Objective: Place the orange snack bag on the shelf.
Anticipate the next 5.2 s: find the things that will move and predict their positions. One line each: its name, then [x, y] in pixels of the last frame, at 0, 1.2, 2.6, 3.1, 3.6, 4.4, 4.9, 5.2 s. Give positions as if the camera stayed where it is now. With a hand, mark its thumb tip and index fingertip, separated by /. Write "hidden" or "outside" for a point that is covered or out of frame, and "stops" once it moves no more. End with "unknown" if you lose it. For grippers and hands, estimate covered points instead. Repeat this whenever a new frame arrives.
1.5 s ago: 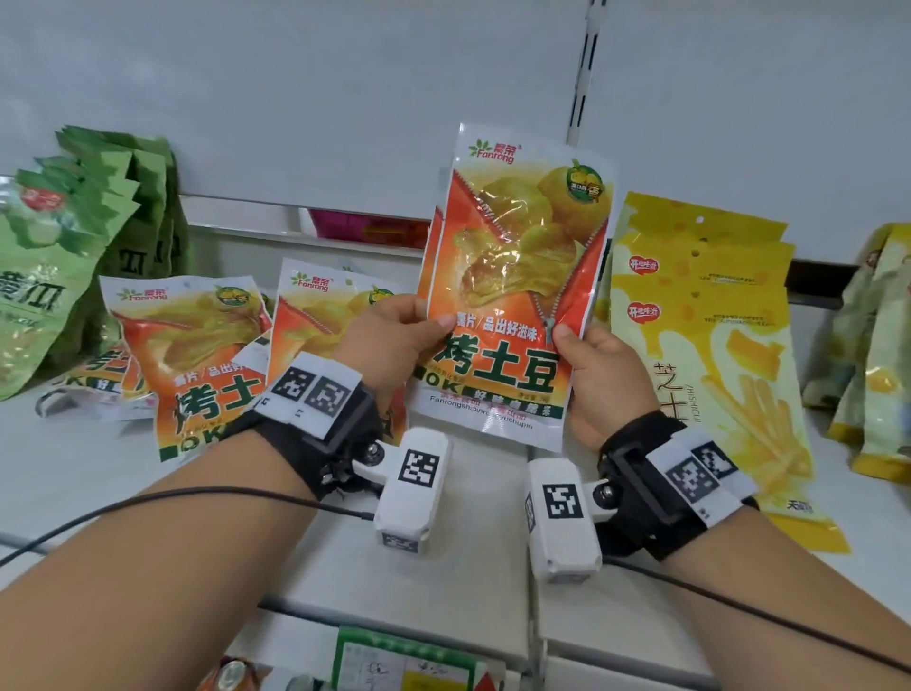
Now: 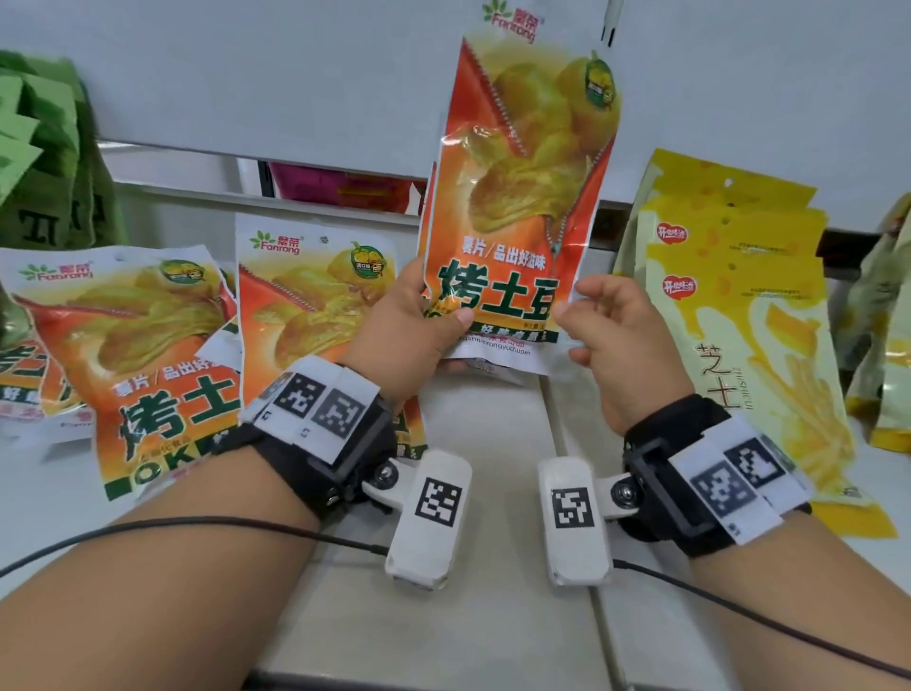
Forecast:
orange potato snack bag: [518, 192] [544, 212] [557, 278] [642, 216] [407, 317] [455, 468] stops
orange potato snack bag: hidden [501, 238] [501, 238] [501, 238] [501, 238] [576, 190] [580, 214] [579, 227]
left hand: [464, 312]/[466, 262] [489, 317]/[458, 258] [427, 236]/[527, 271] [525, 293]/[479, 226] [364, 305]/[352, 272] [423, 214]/[399, 181] [476, 124]/[503, 172] [478, 136]/[512, 159]
right hand: [553, 298]/[572, 281] [560, 287]/[541, 275] [518, 311]/[539, 264] [684, 224]/[656, 229] [540, 280]/[538, 279] [619, 182]/[600, 215] [640, 176]/[628, 176] [607, 216]/[606, 203]

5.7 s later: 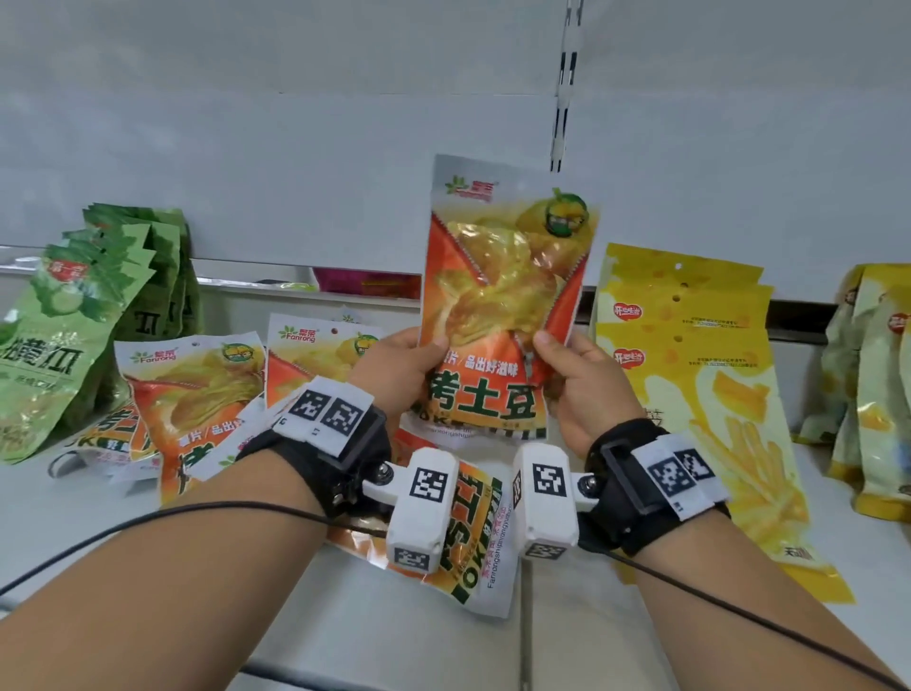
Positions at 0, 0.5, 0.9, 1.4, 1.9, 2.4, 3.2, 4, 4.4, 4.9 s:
orange potato snack bag: [501, 302] [497, 307] [477, 321] [496, 318] [469, 296] [502, 301] [498, 333] [566, 287] [468, 327] [339, 329]
orange potato snack bag: hidden hidden hidden [454, 292] [454, 292] [454, 292] [454, 292] [454, 292] [466, 306] [479, 321]
left hand: [448, 335]/[458, 351] [473, 382]/[470, 363] [456, 387]/[462, 369] [442, 347]/[476, 347] [442, 361]/[455, 359] [446, 370]/[456, 370] [444, 325]/[464, 334] [473, 300]/[484, 304] [415, 353]/[417, 342] [313, 341]/[305, 335]
right hand: [529, 338]/[525, 330] [508, 371]/[511, 358] [490, 402]/[504, 372] [481, 393]/[502, 353] [513, 371]/[508, 354] [526, 366]/[524, 347] [558, 332]/[569, 330] [545, 349]/[549, 321] [500, 367]/[505, 343] [471, 340]/[491, 323]

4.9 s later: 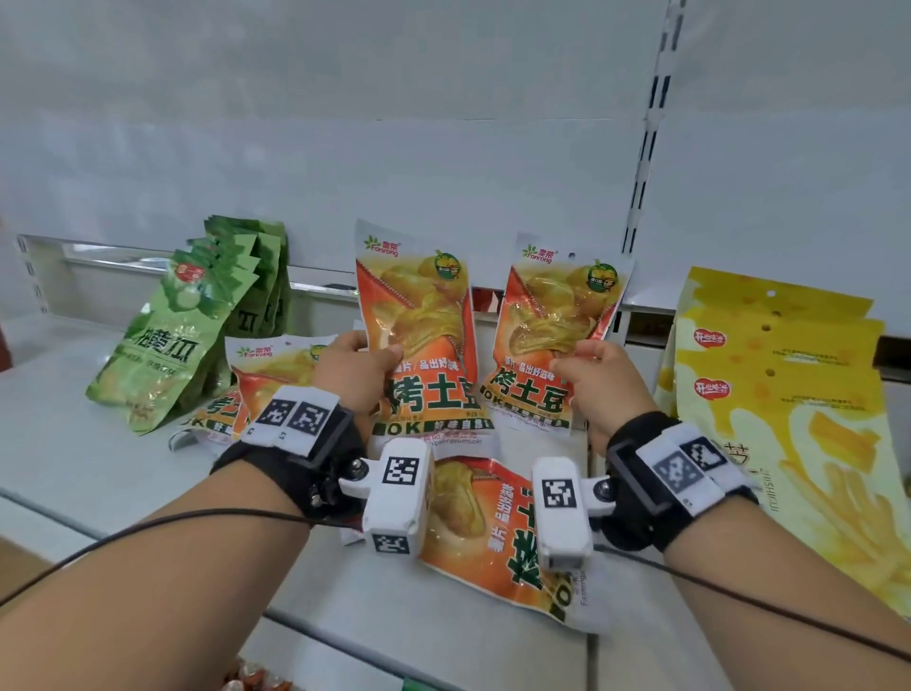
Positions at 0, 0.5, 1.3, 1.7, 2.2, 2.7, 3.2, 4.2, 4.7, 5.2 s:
orange potato snack bag: [423, 339] [405, 373] [397, 358] stops
orange potato snack bag: [555, 339] [544, 330] [570, 330] [597, 321] [568, 342] [566, 334] [536, 307] [529, 333] [582, 318] [586, 328]
left hand: [396, 348]/[389, 342] [377, 323]/[376, 306] [507, 248]/[520, 261] [529, 327]/[539, 338] [531, 345]/[517, 374] [531, 326]/[510, 350] [498, 312]/[502, 334] [544, 312]/[563, 332] [540, 355]/[533, 362] [534, 362]/[518, 373]
right hand: [545, 357]/[564, 341] [579, 304]/[575, 313] [610, 302]/[604, 298] [636, 318]/[632, 311] [602, 377]/[596, 378] [612, 380]/[614, 402] [567, 414]/[572, 397] [594, 409]/[590, 373] [618, 372]/[615, 369] [625, 384]/[621, 385]

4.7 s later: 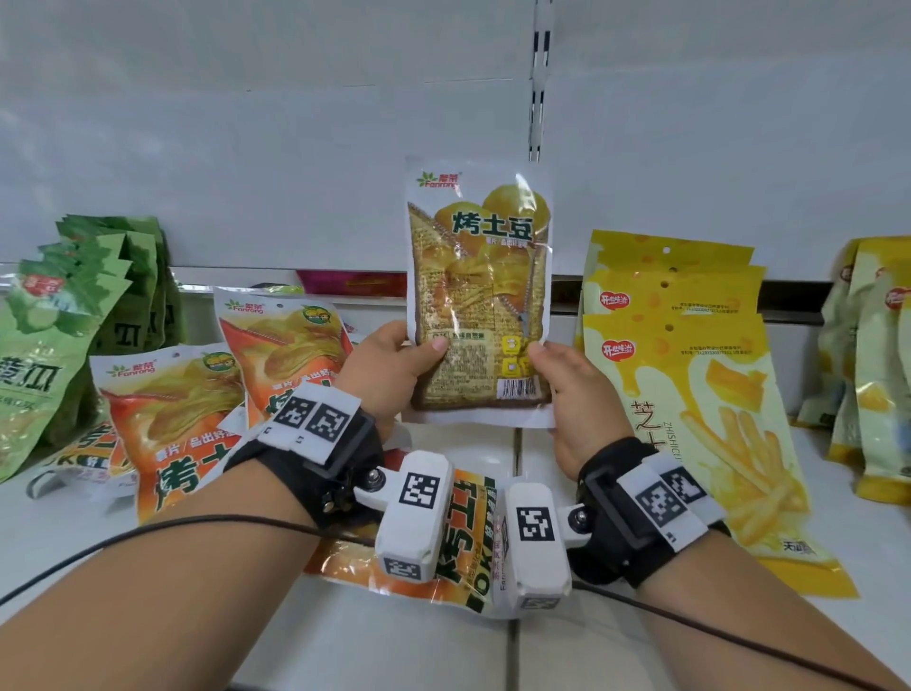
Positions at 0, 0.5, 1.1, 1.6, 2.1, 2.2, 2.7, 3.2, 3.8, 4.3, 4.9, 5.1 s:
orange potato snack bag: [384, 530] [384, 530] [384, 530] [384, 530] [384, 530] [384, 530] [384, 530] [384, 530] [384, 530] [384, 530] [384, 530] [371, 506]
orange potato snack bag: [288, 363] [288, 363] [288, 363] [288, 363] [288, 363] [288, 363] [302, 375] [339, 272] [453, 313] [454, 323] [469, 264] [469, 264]
orange potato snack bag: [480, 292] [486, 303] [505, 324] [473, 296] [527, 339] [528, 344] [478, 340] [505, 300] [530, 285] hidden hidden hidden
orange potato snack bag: hidden hidden hidden hidden hidden hidden hidden hidden [282, 366] [282, 366] [282, 366] [297, 390]
left hand: [446, 336]/[440, 345] [442, 344]/[425, 358] [453, 341]/[463, 329] [430, 308]/[448, 315] [412, 305]/[432, 324] [367, 315]/[374, 320] [290, 381]/[271, 391] [313, 324]/[317, 314] [404, 341]/[410, 341] [393, 344]/[383, 322] [285, 370]/[268, 363] [279, 398]/[257, 415]
right hand: [526, 344]/[524, 341] [537, 356]/[531, 358] [539, 333]/[531, 320] [529, 342]/[547, 338] [523, 374]/[523, 347] [526, 373]/[523, 352] [497, 371]/[496, 364] [527, 327]/[511, 327] [507, 330]/[490, 326] [512, 328]/[507, 330] [432, 439]/[430, 445] [424, 466]/[427, 466]

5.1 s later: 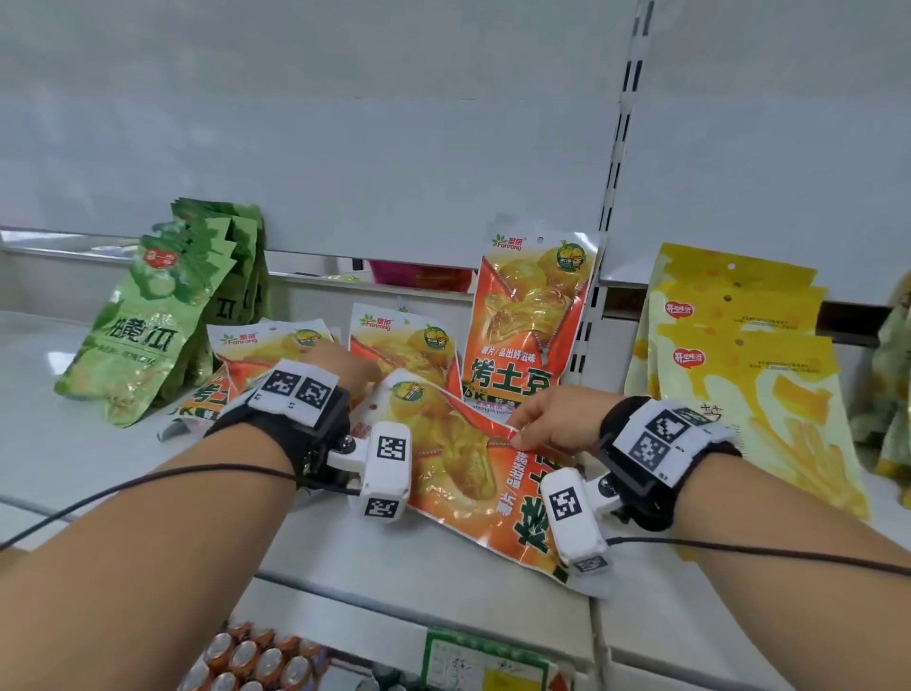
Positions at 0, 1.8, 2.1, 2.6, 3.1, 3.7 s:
orange potato snack bag: [463, 470] [517, 370] [510, 377] [523, 357] [537, 391] [540, 376]
orange potato snack bag: [406, 363] hidden hidden hidden [491, 305] [491, 305]
orange potato snack bag: [268, 363] [268, 363] [268, 363] [268, 363] [268, 363] [294, 397]
left hand: [374, 372]/[360, 384] [466, 342]/[467, 346] [454, 348]/[456, 345] [464, 336]/[464, 333] [456, 336]/[446, 325] [302, 334]/[301, 329]
right hand: [504, 442]/[506, 442] [578, 343]/[564, 373] [558, 354]/[548, 388] [567, 371]/[565, 378] [567, 353]/[563, 375] [432, 365]/[432, 375]

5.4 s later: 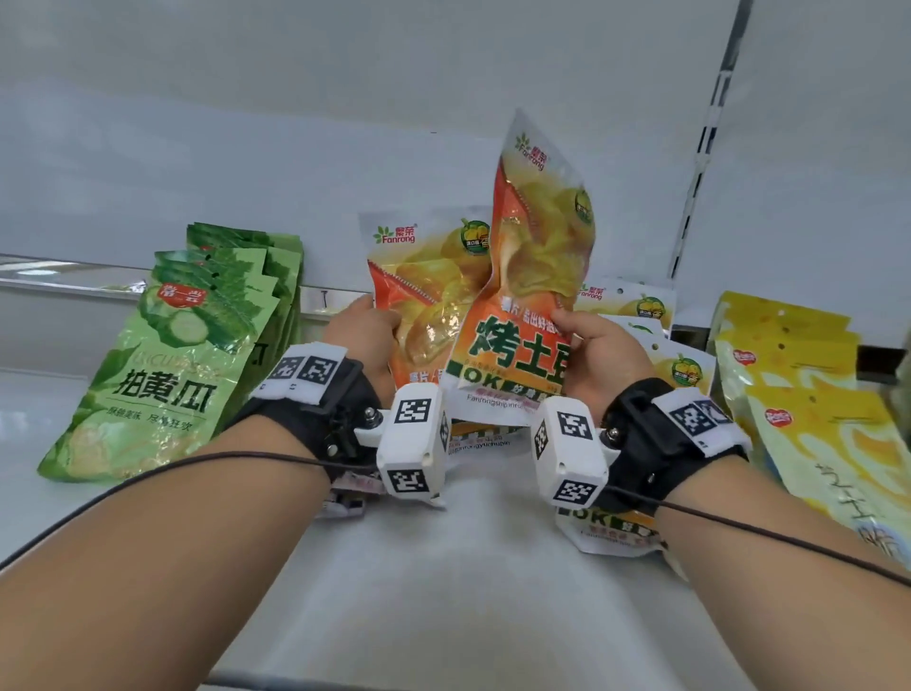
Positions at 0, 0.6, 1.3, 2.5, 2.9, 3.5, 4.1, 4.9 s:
orange potato snack bag: [431, 313] [448, 317] [475, 339] [470, 331] stops
orange potato snack bag: [527, 278] [518, 323] [483, 347] [524, 364] stops
orange potato snack bag: [316, 474] [316, 474] [316, 474] [316, 474] [369, 444] [349, 402] [475, 343] [481, 421]
orange potato snack bag: hidden hidden hidden [307, 457] [299, 438] [282, 376] [365, 333] hidden
left hand: [401, 320]/[403, 303] [435, 324]/[438, 315] [424, 350]/[439, 334] [322, 435]/[323, 449] [280, 441]/[289, 432] [284, 396]/[285, 387] [331, 389]/[349, 367] [443, 393]/[440, 377]
right hand: [545, 319]/[537, 320] [538, 344]/[544, 342] [529, 377]/[523, 377] [450, 425]/[449, 420] [411, 450]/[421, 457] [396, 452]/[394, 443] [519, 393]/[521, 383] [531, 430]/[535, 423]

